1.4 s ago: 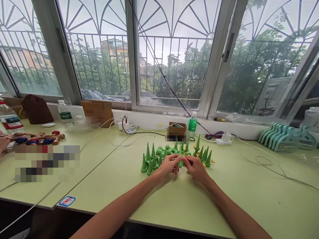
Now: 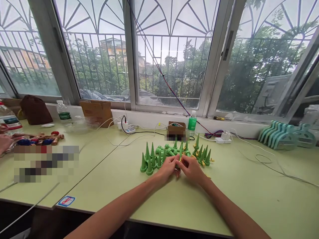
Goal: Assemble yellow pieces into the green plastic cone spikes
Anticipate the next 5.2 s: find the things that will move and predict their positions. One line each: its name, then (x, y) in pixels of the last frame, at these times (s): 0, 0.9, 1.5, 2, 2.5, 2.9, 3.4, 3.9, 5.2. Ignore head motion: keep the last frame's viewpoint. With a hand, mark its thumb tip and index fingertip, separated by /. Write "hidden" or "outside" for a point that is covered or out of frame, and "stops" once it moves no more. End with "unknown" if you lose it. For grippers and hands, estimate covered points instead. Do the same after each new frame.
green plastic cone spike: (180, 155) (180, 155) (180, 155) (180, 155) (180, 155) (181, 154) (181, 154) (181, 157) (179, 163)
left hand: (181, 154)/(183, 165) (180, 154)/(182, 165) (181, 154)/(182, 165) (180, 155)/(182, 166) (180, 156)/(181, 166) (181, 154)/(182, 165) (181, 153)/(181, 163) (185, 158)/(181, 162) (183, 167)/(183, 161)
right hand: (176, 161)/(185, 168) (176, 162)/(184, 168) (176, 162)/(185, 167) (176, 163)/(183, 168) (176, 164)/(183, 169) (176, 162)/(185, 167) (176, 161)/(186, 166) (187, 151)/(191, 160) (189, 161)/(186, 160)

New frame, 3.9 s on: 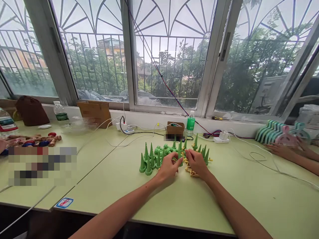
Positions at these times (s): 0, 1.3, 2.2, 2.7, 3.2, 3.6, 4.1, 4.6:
left hand: (184, 158)/(180, 162) (182, 167)/(181, 161) stops
right hand: (186, 151)/(190, 160) (188, 161)/(185, 159) (186, 161)/(183, 158) (186, 161)/(183, 159) (186, 161)/(182, 159) (186, 161)/(182, 160) (185, 158)/(182, 158) (184, 155)/(182, 156)

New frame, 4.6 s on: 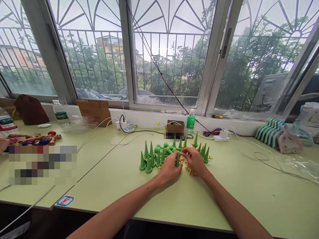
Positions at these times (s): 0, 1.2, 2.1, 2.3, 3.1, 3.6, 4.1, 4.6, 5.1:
left hand: (182, 164)/(181, 160) (180, 163)/(180, 161) (180, 158)/(178, 157) (180, 156)/(177, 157) (178, 153)/(175, 152) (178, 152)/(175, 151) (178, 152)/(174, 152) (178, 152)/(175, 153) (180, 153)/(177, 154)
right hand: (184, 153)/(182, 154) (182, 153)/(183, 154) (184, 150)/(183, 155) (183, 150)/(184, 156) (182, 151)/(184, 158) (180, 154)/(180, 159) (180, 155)/(179, 158) (180, 155)/(180, 159) (180, 154)/(184, 161)

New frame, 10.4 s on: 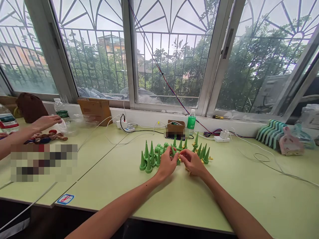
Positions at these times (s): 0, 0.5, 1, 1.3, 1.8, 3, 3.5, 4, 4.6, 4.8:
right hand: (180, 155)/(180, 157) (180, 156)/(181, 158) (180, 155)/(182, 160) (180, 154)/(183, 161) (180, 154)/(187, 162) (181, 155)/(183, 161) (180, 154)/(186, 162) (180, 155)/(182, 160) (180, 155)/(183, 162) (180, 155)/(184, 162)

